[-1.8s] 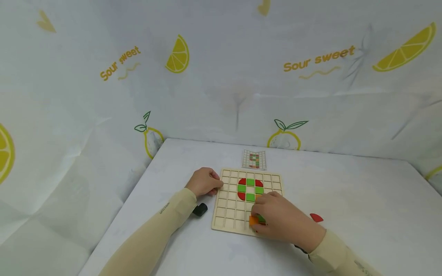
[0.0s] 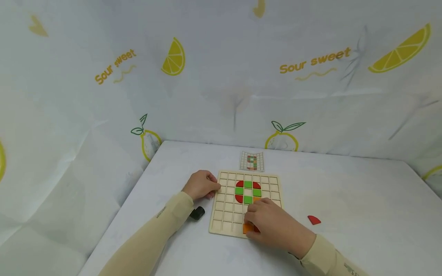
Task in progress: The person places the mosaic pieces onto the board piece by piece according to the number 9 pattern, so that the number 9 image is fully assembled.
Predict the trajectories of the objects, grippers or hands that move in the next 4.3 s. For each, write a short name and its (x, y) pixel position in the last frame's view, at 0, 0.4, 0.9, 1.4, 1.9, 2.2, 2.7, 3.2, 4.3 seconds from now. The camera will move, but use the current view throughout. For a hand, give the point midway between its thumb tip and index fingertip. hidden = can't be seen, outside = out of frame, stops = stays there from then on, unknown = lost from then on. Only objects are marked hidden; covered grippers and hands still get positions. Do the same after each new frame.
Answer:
red quarter-circle mosaic piece: (314, 220) (314, 220) (314, 220) (310, 216) (308, 214) (308, 215) (304, 208) (270, 203) (238, 225)
right hand: (255, 232) (261, 225) (324, 236) (319, 224) (313, 221) (314, 220) (309, 215) (276, 211) (247, 231)

